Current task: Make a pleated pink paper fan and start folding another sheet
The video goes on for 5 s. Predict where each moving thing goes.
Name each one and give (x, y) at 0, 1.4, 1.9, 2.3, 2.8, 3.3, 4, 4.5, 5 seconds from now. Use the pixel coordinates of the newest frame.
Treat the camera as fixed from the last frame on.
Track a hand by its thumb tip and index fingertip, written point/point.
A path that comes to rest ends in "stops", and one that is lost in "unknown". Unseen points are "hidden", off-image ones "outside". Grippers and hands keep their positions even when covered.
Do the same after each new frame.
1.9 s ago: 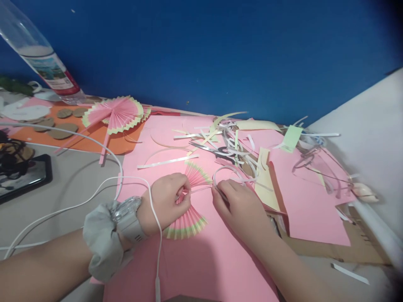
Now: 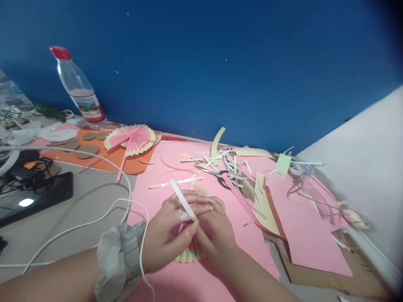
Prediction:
black-handled scissors: (217, 175) (217, 175) (219, 170) (239, 152) (295, 123) (315, 103) (206, 121) (221, 200) (218, 206)
thin roll of white tape: (211, 206) (166, 176) (166, 176) (167, 177) (169, 178) (170, 177) (168, 177) (178, 181) (191, 189)
narrow pale green paper strip: hidden hidden hidden hidden (262, 133) (273, 128) (186, 149) (186, 154) (186, 154)
left hand: (193, 222)/(212, 207) (177, 188)/(185, 199) (177, 188)/(185, 201) (177, 188)/(188, 188) (178, 187)/(189, 182) (179, 186)/(190, 181) (178, 185)/(189, 182) (183, 196)/(197, 189) (193, 206)/(200, 212)
right hand: (195, 218)/(184, 216) (237, 177)/(231, 173) (224, 174)/(227, 170) (240, 157)/(241, 156) (270, 132)/(273, 137) (279, 119)/(270, 128) (200, 125)/(196, 133) (224, 213)/(222, 194) (225, 217)/(223, 202)

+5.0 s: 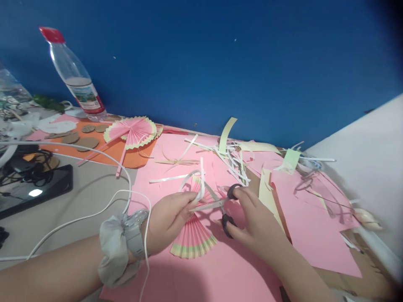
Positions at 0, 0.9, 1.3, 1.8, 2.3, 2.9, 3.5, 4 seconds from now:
black-handled scissors: (222, 204) (247, 194) (224, 209) (219, 212) stops
left hand: (194, 203)/(202, 210) (187, 199)/(200, 198) (192, 209)/(202, 210) (197, 207)/(202, 212) (192, 207)/(192, 221) (195, 205)/(193, 224) (195, 200)/(191, 225) (193, 199)/(189, 223)
right hand: (229, 215)/(226, 199) (240, 205)/(244, 189) (230, 220)/(227, 201) (230, 222)/(227, 209) (228, 216)/(231, 215) (230, 215)/(237, 221) (230, 210)/(236, 219) (228, 215)/(234, 222)

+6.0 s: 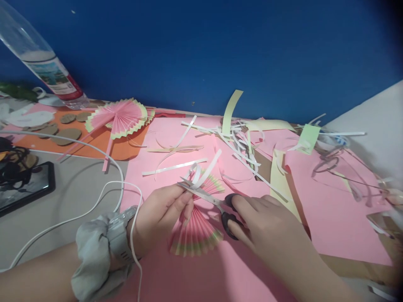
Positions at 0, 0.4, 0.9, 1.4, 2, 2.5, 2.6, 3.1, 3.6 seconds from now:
black-handled scissors: (219, 204) (218, 205) (219, 206) (218, 205) (218, 204) (218, 203) (216, 205) (219, 208) (230, 206)
thin roll of white tape: (195, 175) (195, 176) (197, 176) (195, 176) (193, 175) (191, 177) (191, 177) (192, 181) (168, 182)
left hand: (190, 192)/(186, 217) (189, 192)/(185, 217) (189, 192)/(185, 220) (189, 192)/(185, 219) (190, 190)/(186, 218) (189, 191)/(188, 217) (189, 194)/(191, 215) (191, 191)/(195, 203) (182, 196)/(174, 209)
right hand: (234, 208)/(235, 216) (234, 210)/(235, 218) (235, 212)/(235, 219) (235, 210)/(234, 216) (235, 209)/(234, 216) (232, 211)/(233, 213) (230, 213)/(232, 213) (230, 216)/(231, 211) (240, 210)/(239, 199)

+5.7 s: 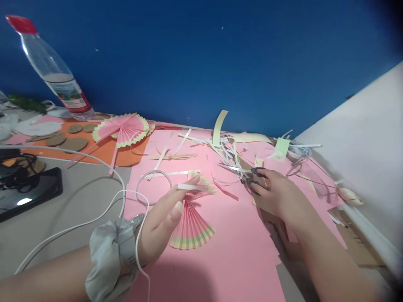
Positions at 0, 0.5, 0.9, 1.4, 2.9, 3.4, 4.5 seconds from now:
pleated pink paper with green edges: (190, 210) (190, 210) (190, 210) (190, 210) (187, 206) (187, 234) (188, 204)
short piece of white tape: hidden (193, 189) (196, 195) (200, 197) (205, 260) (200, 199) (208, 196)

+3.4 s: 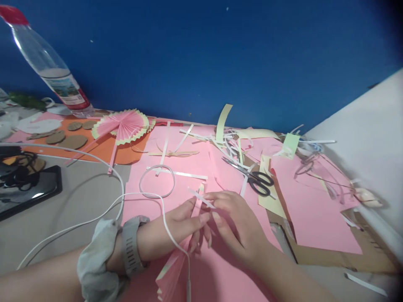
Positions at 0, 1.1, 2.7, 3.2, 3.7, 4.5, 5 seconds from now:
pleated pink paper with green edges: (187, 237) (188, 205) (207, 195) (209, 196) (215, 193) (215, 197) (217, 203)
short piece of white tape: (201, 198) (210, 196) hidden hidden (245, 166) (235, 174) (246, 184)
left hand: (213, 208)/(212, 212) (190, 183)/(199, 184) (215, 170)/(226, 168) (217, 174)/(228, 169) (224, 174)/(224, 186) (231, 182)/(222, 206) (236, 191)/(227, 216)

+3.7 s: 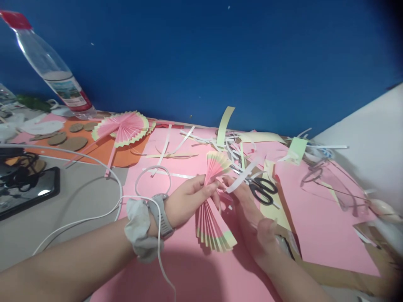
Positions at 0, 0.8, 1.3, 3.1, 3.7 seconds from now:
pleated pink paper with green edges: (211, 201) (211, 206) (213, 212) (213, 224) (214, 223)
short piece of white tape: (244, 174) (234, 181) (244, 192) hidden (238, 197)
left hand: (221, 182)/(222, 194) (228, 191)/(219, 216) (233, 201)/(224, 227) (222, 227)/(242, 214) (225, 228)/(248, 208)
right hand: (267, 222)/(221, 182) (238, 205)/(227, 187) (236, 196)/(233, 204) unknown

